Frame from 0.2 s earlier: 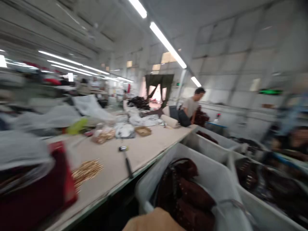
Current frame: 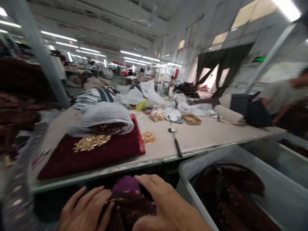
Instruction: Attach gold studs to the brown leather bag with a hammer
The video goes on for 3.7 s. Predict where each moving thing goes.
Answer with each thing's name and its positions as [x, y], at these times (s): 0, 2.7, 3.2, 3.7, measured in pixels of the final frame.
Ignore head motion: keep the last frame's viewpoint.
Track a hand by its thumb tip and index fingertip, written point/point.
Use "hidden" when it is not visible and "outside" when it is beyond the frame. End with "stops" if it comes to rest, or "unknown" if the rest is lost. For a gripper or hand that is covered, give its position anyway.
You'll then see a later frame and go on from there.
brown leather bag with patterned lining: [129, 213] hidden hidden [112, 186]

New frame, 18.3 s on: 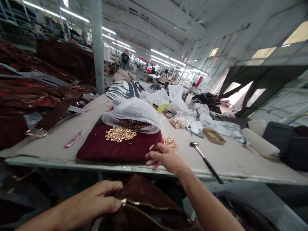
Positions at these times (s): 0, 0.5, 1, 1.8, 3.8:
hammer with black handle and yellow tip: [205, 161] [205, 161] [205, 161] [205, 161] [203, 153]
brown leather bag with gold zipper: [142, 209] outside outside outside [148, 165]
brown leather zipper pull strip: [155, 146] [155, 181] [150, 186] [161, 188] hidden
left hand: [119, 206]/[123, 207] outside/[121, 227] outside [123, 222]/[123, 224] [146, 163]/[154, 155]
right hand: [149, 155]/[151, 152] [137, 221]/[136, 212] [123, 228]/[121, 227] [140, 209]/[140, 212] [209, 164]/[208, 161]

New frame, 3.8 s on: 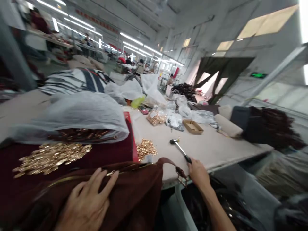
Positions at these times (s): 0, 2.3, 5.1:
brown leather bag with gold zipper: [106, 199] hidden outside
right hand: [190, 164]/[188, 159] [159, 154]/[160, 157] [148, 205]/[144, 203]

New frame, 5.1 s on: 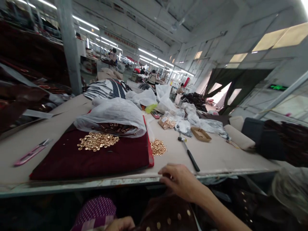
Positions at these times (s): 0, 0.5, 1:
small gold stud: hidden [111, 144] [123, 152]
right hand: [161, 180]/[158, 180] [113, 146]/[111, 145] [122, 154]/[121, 155]

